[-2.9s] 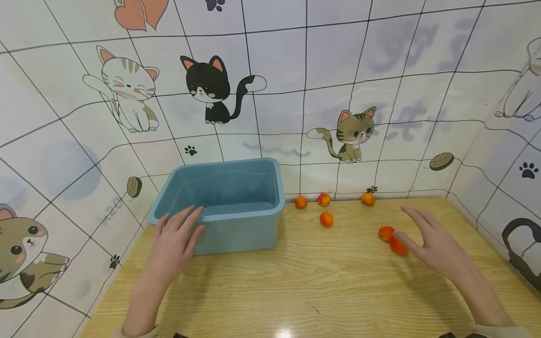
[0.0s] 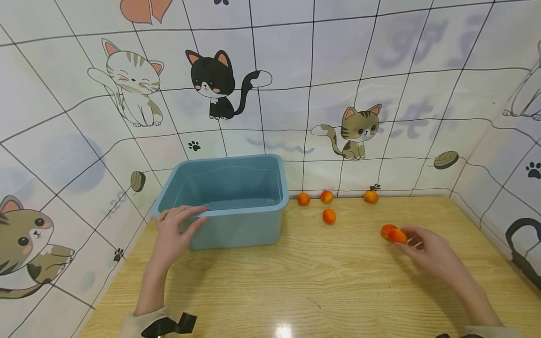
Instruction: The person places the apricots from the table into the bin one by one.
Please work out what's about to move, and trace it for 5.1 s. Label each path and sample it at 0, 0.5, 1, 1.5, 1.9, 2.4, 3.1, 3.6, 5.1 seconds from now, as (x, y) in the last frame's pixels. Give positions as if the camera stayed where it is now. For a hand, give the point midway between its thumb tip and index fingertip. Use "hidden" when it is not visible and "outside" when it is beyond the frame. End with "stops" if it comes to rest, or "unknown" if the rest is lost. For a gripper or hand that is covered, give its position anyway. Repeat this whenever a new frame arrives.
oval red-orange apricot: (397, 237) (385, 227) (376, 220) (360, 210) (347, 202) (328, 197) (314, 196) (299, 195) hidden
right hand: (401, 239) (389, 230) (381, 223) (365, 214) (351, 206) (332, 201) (317, 199) (302, 198) (278, 193)

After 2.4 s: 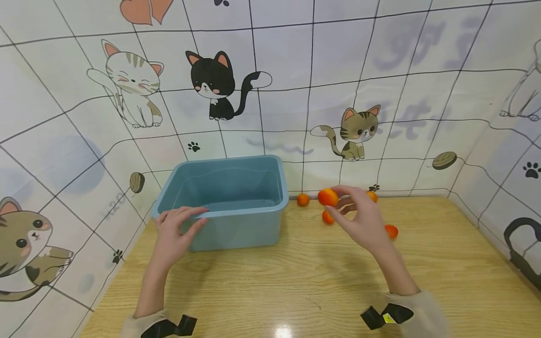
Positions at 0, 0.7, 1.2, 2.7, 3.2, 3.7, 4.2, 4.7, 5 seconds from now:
oval red-orange apricot: (328, 197) (314, 196) (300, 196) hidden hidden hidden hidden hidden hidden
right hand: (332, 201) (317, 200) (302, 198) (279, 194) (283, 194) (292, 194) (306, 196) (317, 193) (322, 195)

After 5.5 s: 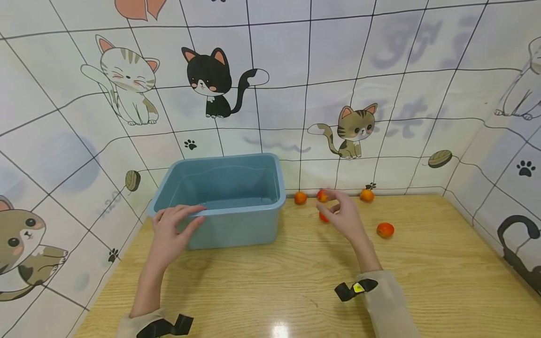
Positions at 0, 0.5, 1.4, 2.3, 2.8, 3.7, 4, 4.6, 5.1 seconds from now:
round red-orange apricot: (325, 216) (325, 216) (326, 214) (324, 202) (318, 192) (298, 182) (289, 186) (274, 186) (269, 186)
right hand: (323, 200) (327, 207) (329, 212) (327, 202) (319, 192) (301, 183) (292, 186) (276, 187) (271, 187)

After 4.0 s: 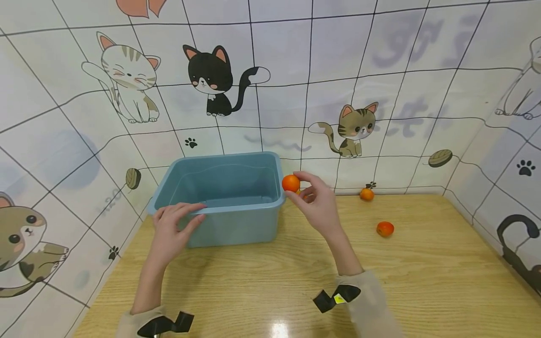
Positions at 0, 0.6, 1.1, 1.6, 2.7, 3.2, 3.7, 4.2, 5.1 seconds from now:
round red-orange apricot: (291, 184) (276, 184) (271, 184) hidden (253, 196) stops
right hand: (292, 184) (277, 186) (272, 185) (272, 185) (282, 186) (293, 187) (304, 188) (320, 189) (341, 201)

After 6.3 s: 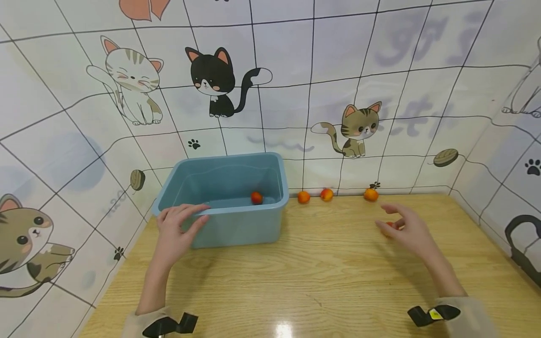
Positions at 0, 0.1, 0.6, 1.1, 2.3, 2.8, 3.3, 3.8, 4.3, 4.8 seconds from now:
reddish apricot: (390, 229) (390, 229) (390, 229) (390, 229) (391, 228) (388, 223) (380, 214) (365, 203) (345, 197) (316, 189)
right hand: (383, 215) (385, 217) (389, 222) (390, 227) (392, 227) (389, 222) (382, 214) (366, 204) (343, 197) (315, 190)

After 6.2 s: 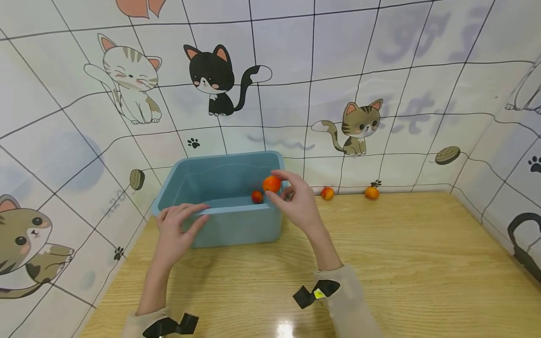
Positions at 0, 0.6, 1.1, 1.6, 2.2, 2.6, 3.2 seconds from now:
right hand: (271, 184) (272, 184) (276, 184) (292, 178) (307, 177) (306, 175) (306, 184)

